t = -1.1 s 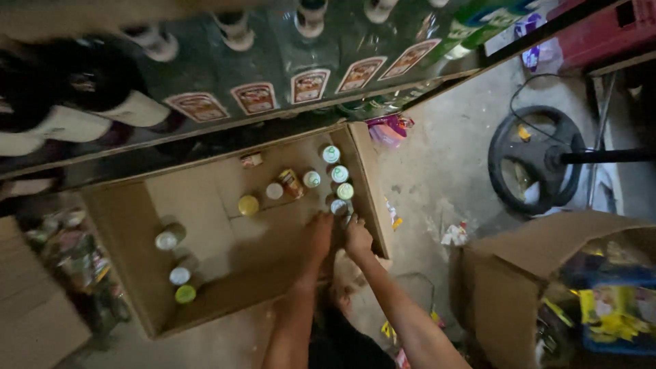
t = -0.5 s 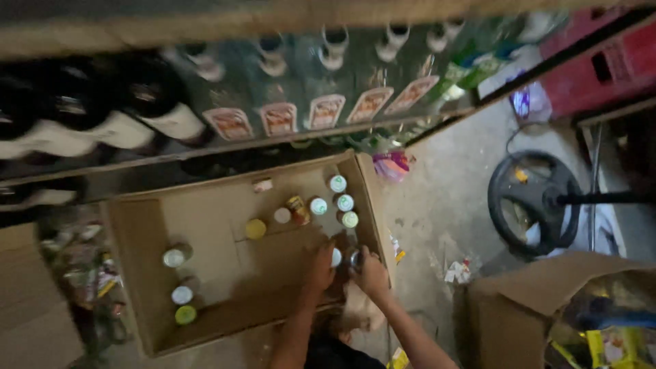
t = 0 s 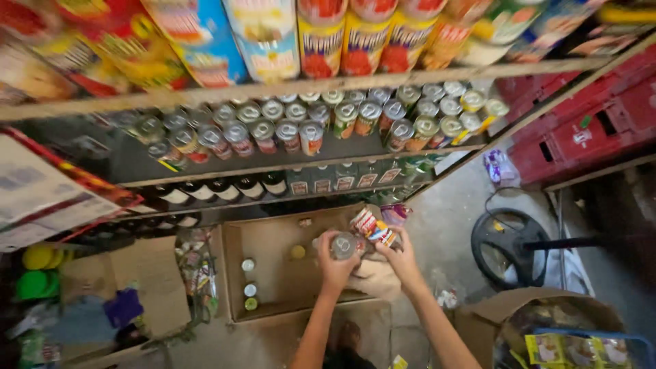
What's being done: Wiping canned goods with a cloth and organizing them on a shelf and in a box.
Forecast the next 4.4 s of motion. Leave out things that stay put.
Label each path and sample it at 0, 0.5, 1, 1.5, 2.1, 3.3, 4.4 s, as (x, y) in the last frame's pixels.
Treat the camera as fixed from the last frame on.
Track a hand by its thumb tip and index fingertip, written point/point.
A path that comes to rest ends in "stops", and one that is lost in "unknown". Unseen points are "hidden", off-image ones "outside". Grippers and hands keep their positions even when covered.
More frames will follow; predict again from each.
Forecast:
red-orange and white labeled can: (343, 246) (338, 199) (326, 158) (318, 194) (325, 221) (294, 223) (290, 224)
small red labeled pull-tab can: (374, 229) (370, 194) (357, 139) (349, 145) stops
beige cloth: (377, 277) (390, 257) (347, 179) (352, 195) (338, 192) (342, 220) (325, 241)
left hand: (357, 253)/(338, 234) (358, 215)/(341, 189) (343, 156)/(323, 150) (335, 191)/(314, 180) (340, 230)/(319, 201) (287, 206)/(287, 205) (270, 206)/(297, 204)
right hand: (381, 247)/(389, 231) (361, 225)/(364, 192) (338, 158)/(359, 145) (353, 183)/(370, 172) (346, 227)/(330, 217) (361, 217)/(361, 198) (329, 272)/(318, 255)

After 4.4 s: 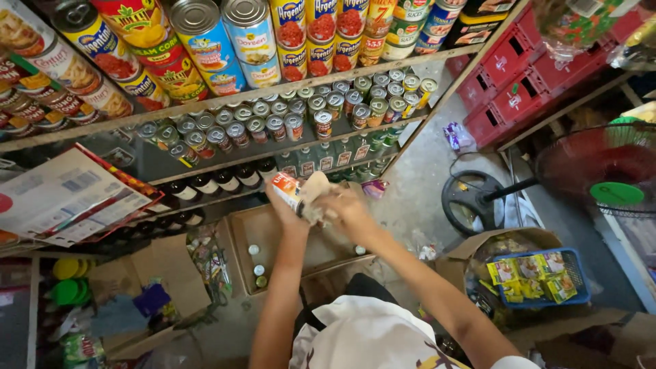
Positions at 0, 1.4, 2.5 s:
red-orange and white labeled can: (288, 192) (333, 194) (325, 197)
beige cloth: (318, 195) (342, 221) (340, 205)
left hand: (270, 180)/(292, 176) (310, 185)/(321, 182) (301, 189)/(319, 186)
right hand: (325, 218)/(315, 206) (343, 168)/(333, 171) (339, 169)/(324, 183)

